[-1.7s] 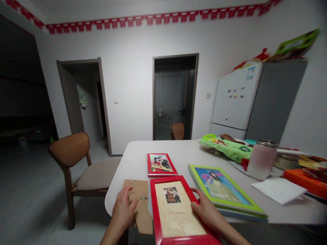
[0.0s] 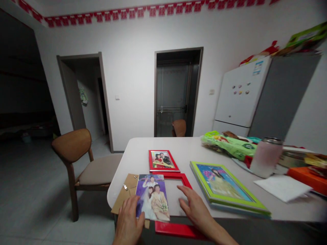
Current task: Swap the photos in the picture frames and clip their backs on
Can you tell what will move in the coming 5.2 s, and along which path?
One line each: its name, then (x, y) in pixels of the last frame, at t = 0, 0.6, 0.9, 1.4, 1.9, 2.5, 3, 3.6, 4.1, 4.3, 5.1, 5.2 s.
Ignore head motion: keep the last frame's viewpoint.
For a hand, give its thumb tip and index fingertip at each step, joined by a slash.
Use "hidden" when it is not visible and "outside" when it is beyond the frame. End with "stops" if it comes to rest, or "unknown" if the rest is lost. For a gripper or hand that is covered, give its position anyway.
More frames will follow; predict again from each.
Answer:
brown frame backing board: (127, 193) (127, 193) (127, 193) (127, 193) (127, 193) (127, 193) (136, 195) (164, 198) (175, 195) (175, 197) (176, 200) (177, 200)
purple wedding photo: (152, 197) (152, 195) (151, 179) (190, 198) (184, 198) (178, 197) (177, 199) (177, 199) hidden hidden hidden hidden
left hand: (140, 213)/(141, 198) (148, 221)/(154, 200) (147, 191)/(149, 181) (169, 219)/(164, 197) (170, 235)/(168, 209) (169, 236)/(169, 211) (124, 219)/(127, 196) (166, 229)/(161, 199) (170, 218)/(174, 212) (175, 231)/(171, 212) (171, 237)/(166, 207) (171, 237)/(166, 208)
right hand: (182, 199)/(177, 187) (162, 194)/(156, 185) (163, 179)/(161, 178) (195, 187)/(189, 175) (191, 187)/(184, 179) (184, 190)/(186, 187) (141, 212)/(142, 198) (186, 214)/(172, 196) (188, 210)/(179, 201) (188, 198)/(181, 193) (189, 196)/(186, 200) (189, 196)/(186, 199)

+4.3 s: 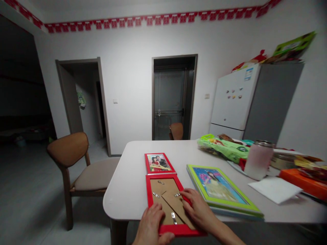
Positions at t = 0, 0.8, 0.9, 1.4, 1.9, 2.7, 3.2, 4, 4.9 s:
left hand: (171, 237)/(167, 216) (167, 243)/(162, 211) (167, 243)/(162, 212) (166, 242)/(164, 220) (168, 243)/(164, 224) (167, 244)/(164, 222) (167, 244)/(165, 217) (167, 244)/(164, 207) outside/(162, 212)
right hand: (183, 201)/(177, 197) (184, 200)/(182, 204) (185, 200)/(182, 203) (179, 227)/(170, 230) (173, 222)/(169, 226) (175, 224)/(171, 231) (159, 196)/(158, 202) (158, 192)/(156, 196) (164, 181)/(165, 182)

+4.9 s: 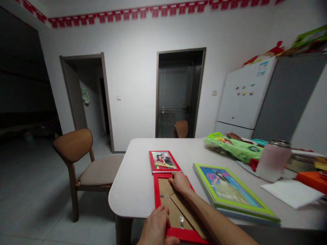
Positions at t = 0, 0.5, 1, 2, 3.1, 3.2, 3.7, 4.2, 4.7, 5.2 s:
red picture frame: (178, 205) (179, 204) (195, 186) (228, 182) (231, 183) stops
brown frame backing board: (175, 204) (179, 203) (209, 187) hidden hidden hidden hidden hidden hidden hidden
red picture frame: (165, 161) (165, 161) (165, 161) (165, 161) (170, 189) (174, 189) (166, 182) (167, 194) (173, 198) (174, 201)
brown frame backing board: hidden hidden hidden hidden hidden hidden (172, 181) (167, 192) (172, 197) (172, 198)
photo of couple in red dress and dark suit: (164, 161) (164, 161) (164, 161) (164, 161) (168, 187) (171, 187) hidden hidden hidden hidden
left hand: outside/(170, 211) outside/(182, 219) (205, 218)/(196, 205) (198, 181)/(190, 171) (178, 213)/(181, 205) (176, 212)/(182, 203) (168, 190)/(159, 176) (158, 215)/(150, 199) (164, 225)/(159, 207) (174, 235)/(168, 221)
right hand: (171, 179)/(171, 180) (188, 181)/(186, 185) (186, 197)/(183, 199) (240, 177)/(236, 172) (202, 200)/(196, 188) (205, 194)/(199, 184) (170, 200)/(170, 176) (185, 233)/(171, 211) (187, 226)/(176, 211) (177, 202)/(170, 198)

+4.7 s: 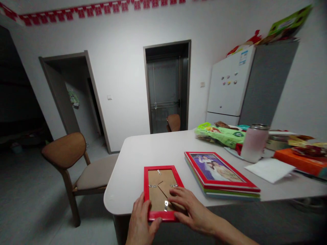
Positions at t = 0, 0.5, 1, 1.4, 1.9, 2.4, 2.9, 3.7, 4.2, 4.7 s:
red picture frame: (165, 191) (166, 193) (165, 193) (165, 193) (166, 193) (168, 194) (171, 202) (172, 190) (171, 186) (172, 193)
brown frame backing board: (163, 189) (163, 190) (163, 190) (163, 190) (163, 190) (167, 192) (154, 182) (135, 193) (125, 196) (125, 196)
photo of couple in red dress and dark suit: hidden hidden hidden hidden hidden hidden hidden (171, 189) (157, 170) (146, 193)
left hand: (157, 216)/(153, 200) (167, 225)/(161, 212) (167, 225)/(161, 199) (168, 227)/(164, 207) (168, 227)/(164, 205) (167, 228)/(163, 204) (144, 184)/(143, 176) (128, 193)/(126, 180) (157, 186)/(158, 171) (131, 205)/(131, 195)
right hand: (178, 214)/(168, 202) (168, 193)/(162, 190) (166, 182)/(163, 182) (154, 181)/(155, 183) (158, 179)/(155, 174) (171, 200)/(165, 188) (162, 186)/(157, 175) (184, 182)/(182, 170) (179, 179)/(181, 164) (188, 190)/(181, 182)

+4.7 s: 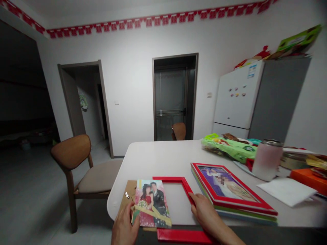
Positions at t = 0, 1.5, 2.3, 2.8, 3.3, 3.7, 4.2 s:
red picture frame: (179, 206) (175, 225) (177, 205) (175, 207) (175, 207) (175, 209) (177, 207)
photo of couple in red dress and dark suit: (152, 203) (167, 191) (175, 200) (173, 202) (172, 202) (174, 206) (176, 205)
left hand: (137, 214)/(136, 204) (156, 198)/(152, 184) (167, 233)/(167, 208) (170, 231)/(171, 216) outside/(173, 220) outside/(172, 225) (123, 224)/(122, 205)
right hand: (196, 205)/(188, 195) (177, 184)/(173, 178) (183, 190)/(180, 187) (184, 196)/(183, 189) (174, 198)/(170, 194) (160, 192)/(157, 190) (132, 223)/(133, 205)

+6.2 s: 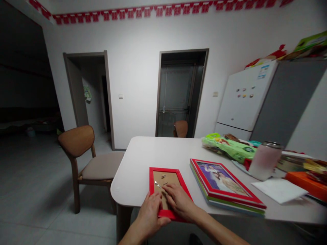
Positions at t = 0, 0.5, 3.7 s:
red picture frame: (170, 192) (169, 193) (190, 152)
left hand: (169, 225)/(164, 197) (169, 224)/(163, 199) (195, 156)/(189, 150)
right hand: (167, 193)/(161, 188) (160, 189)/(157, 187) (199, 170)/(195, 169)

